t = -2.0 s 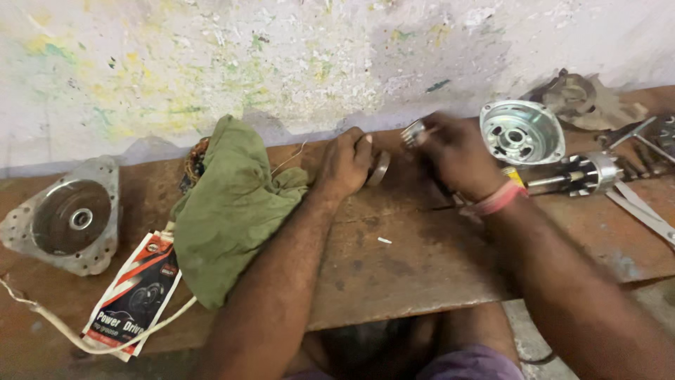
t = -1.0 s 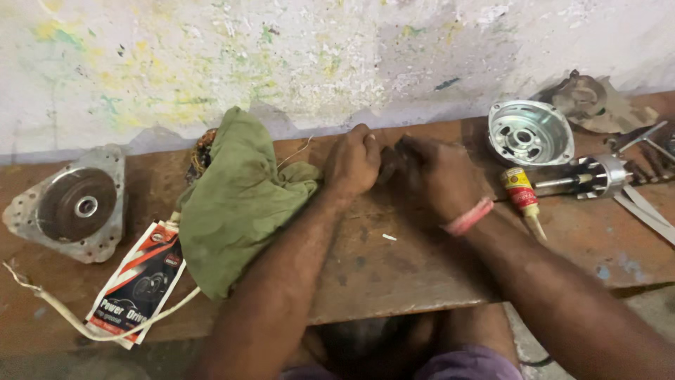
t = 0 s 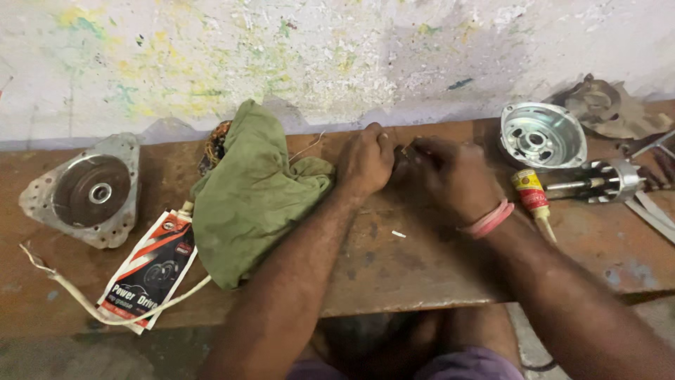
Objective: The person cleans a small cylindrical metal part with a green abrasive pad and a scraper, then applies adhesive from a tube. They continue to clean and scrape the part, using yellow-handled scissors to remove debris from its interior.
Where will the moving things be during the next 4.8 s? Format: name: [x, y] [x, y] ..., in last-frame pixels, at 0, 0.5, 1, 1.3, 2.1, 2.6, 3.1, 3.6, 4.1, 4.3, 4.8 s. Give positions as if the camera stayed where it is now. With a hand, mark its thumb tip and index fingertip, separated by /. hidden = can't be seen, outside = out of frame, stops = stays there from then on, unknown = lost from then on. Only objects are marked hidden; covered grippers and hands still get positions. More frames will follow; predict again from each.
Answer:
dark flat metal scraper: [407, 154] [426, 134] [418, 136] [412, 141] [408, 133] [410, 131] [406, 133] [409, 132] [402, 135] [408, 135] [410, 134]
right hand: [415, 153]/[413, 135] [431, 146]/[425, 125] [425, 149]/[427, 128] [427, 164]/[414, 133] [418, 158]/[410, 126] [419, 156]/[410, 119] [418, 161]/[416, 132] [418, 155]/[417, 126] [418, 164]/[412, 133] [420, 159]/[416, 128] [420, 158]/[419, 128]

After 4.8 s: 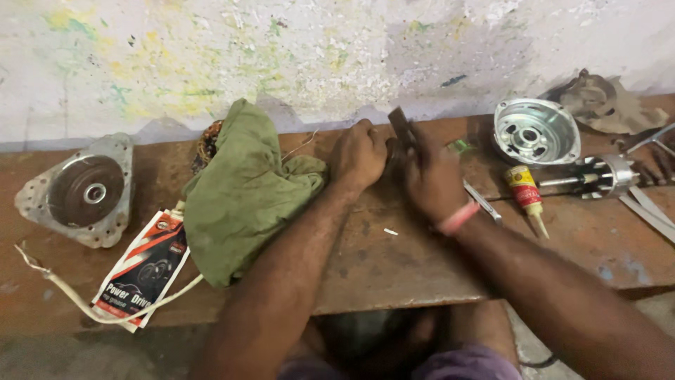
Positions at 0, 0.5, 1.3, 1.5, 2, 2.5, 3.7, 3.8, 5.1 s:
small cylindrical metal part: [391, 157] [393, 156] [391, 157] [391, 159] [389, 160] [389, 158] [378, 143] [380, 143] [383, 157]
dark flat metal scraper: [402, 128] [399, 130] [396, 126] [397, 129] [387, 128] [393, 136] [409, 183] [418, 189] [488, 167]
green abrasive pad: [457, 148] [457, 148] [457, 148] [457, 148] [457, 148] [457, 148] [457, 148] [457, 148] [409, 141]
left hand: [375, 129]/[372, 135] [375, 128]/[371, 133] [377, 129]/[372, 133] [378, 127]/[372, 133] [376, 128]/[372, 133] [375, 127]/[376, 135] [361, 116]/[362, 118] [363, 115]/[363, 119] [376, 135]/[373, 139]
right hand: [412, 151]/[411, 122] [412, 154]/[408, 122] [408, 152]/[406, 123] [409, 154]/[403, 122] [402, 155]/[398, 126] [408, 161]/[405, 130] [437, 182]/[425, 177] [452, 183]/[439, 177] [419, 148]/[420, 124]

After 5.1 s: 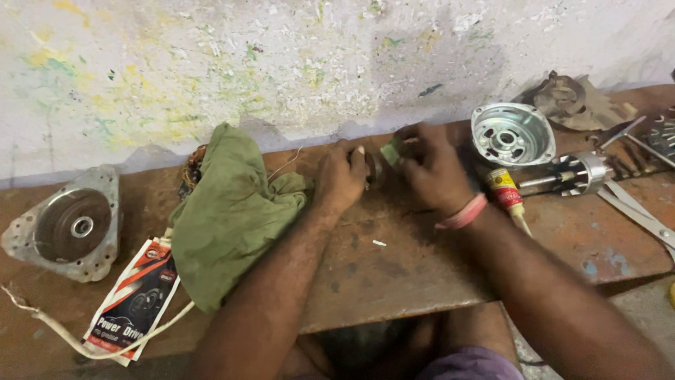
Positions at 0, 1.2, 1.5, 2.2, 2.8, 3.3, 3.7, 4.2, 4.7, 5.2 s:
green abrasive pad: [392, 152] [377, 141] [378, 142] [378, 141] [374, 131] [375, 140] [378, 150] [377, 144] [380, 121] [416, 126]
left hand: [361, 147]/[359, 151] [361, 147]/[364, 145] [360, 142]/[359, 148] [357, 142]/[360, 146] [359, 142]/[359, 133] [358, 141]/[357, 128] [355, 141]/[351, 124] [360, 138]/[354, 120] [360, 144]/[359, 120] [370, 149]/[365, 151]
right hand: [402, 159]/[401, 136] [378, 136]/[384, 137] [378, 144]/[382, 141] [384, 142]/[389, 142] [380, 132]/[381, 131] [383, 142]/[386, 138] [383, 153]/[384, 140] [384, 146]/[385, 138] [383, 122]/[382, 122] [411, 121]/[414, 128]

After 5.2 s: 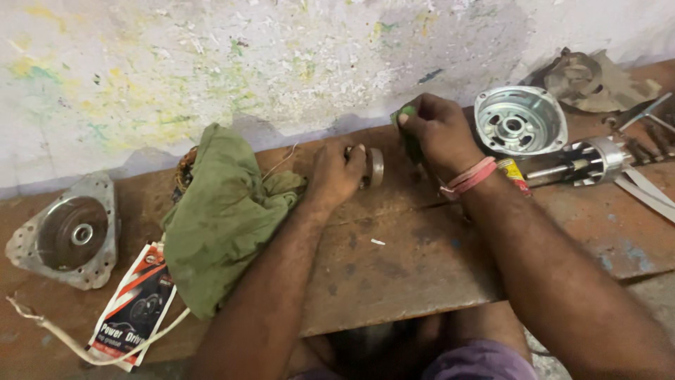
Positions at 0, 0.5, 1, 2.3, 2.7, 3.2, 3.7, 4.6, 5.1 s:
green abrasive pad: [406, 121] [375, 152] [360, 123] [356, 124] [354, 122] [360, 121] [414, 116] [365, 134] [364, 141]
left hand: [360, 147]/[357, 149] [354, 136]/[352, 144] [356, 137]/[352, 142] [351, 131]/[347, 141] stops
right hand: [399, 117]/[403, 124] [367, 145]/[370, 140] [358, 119]/[362, 117] [358, 120]/[361, 118] [358, 121]/[361, 121] [364, 125]/[369, 124] [415, 122]/[416, 116] [363, 132]/[371, 132] [371, 148]/[373, 143]

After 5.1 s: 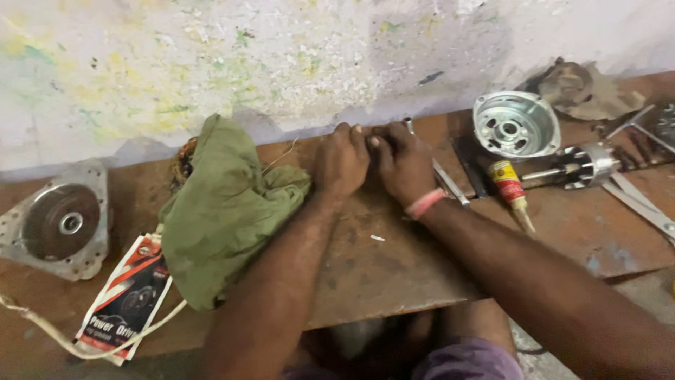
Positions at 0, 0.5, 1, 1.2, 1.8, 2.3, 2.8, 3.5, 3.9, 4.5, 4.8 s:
green abrasive pad: [374, 135] [379, 134] [376, 133] [365, 123] [367, 123] [366, 124] [432, 115] [394, 132] [386, 134] [379, 129] [372, 119]
left hand: [361, 126]/[356, 137] [362, 125]/[357, 136] [362, 125]/[355, 135] [361, 125]/[356, 136] [362, 127]/[357, 136] [366, 126]/[359, 136] [373, 140]/[374, 138] [378, 142]/[379, 127] [358, 120]/[353, 135] [364, 122]/[362, 135] [368, 128]/[365, 132]
right hand: [381, 142]/[383, 138] [378, 142]/[381, 136] [376, 144]/[377, 135] [364, 116]/[370, 119] [363, 117]/[369, 113] [366, 119]/[370, 120] [431, 107]/[426, 113] [389, 127]/[395, 127] [383, 136]/[394, 131] [383, 134]/[386, 128] [367, 118]/[373, 121]

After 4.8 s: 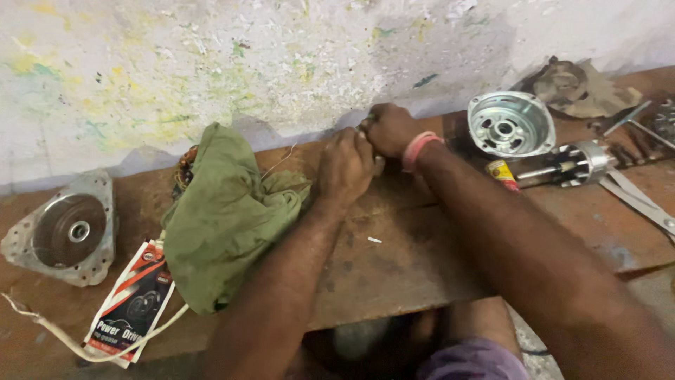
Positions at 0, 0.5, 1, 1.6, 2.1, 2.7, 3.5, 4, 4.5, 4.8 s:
small cylindrical metal part: [378, 165] hidden hidden [375, 159] [370, 162] [363, 168] hidden hidden hidden hidden
green abrasive pad: [365, 125] [367, 130] [374, 145] [393, 177] [412, 210] stops
torn brown sandpaper sheet: [576, 90] [576, 90] [576, 90] [576, 90] [569, 81] [454, 81] [388, 147] [387, 150] [391, 170] [371, 141]
left hand: [360, 134]/[358, 138] [358, 135]/[354, 142] [360, 135]/[356, 145] [362, 132]/[355, 144] [360, 136]/[354, 144] [349, 150]/[351, 146] [356, 130]/[361, 137] [346, 125]/[355, 128] [361, 135]/[379, 131] [336, 129]/[355, 128]
right hand: [360, 124]/[366, 126] [369, 124]/[375, 123] [378, 137]/[384, 136] [405, 177]/[401, 158] [561, 82]/[584, 74] [477, 66]/[479, 56] [387, 110]/[388, 102] [402, 117]/[419, 130] [409, 95]/[410, 88] [397, 132]/[404, 143]

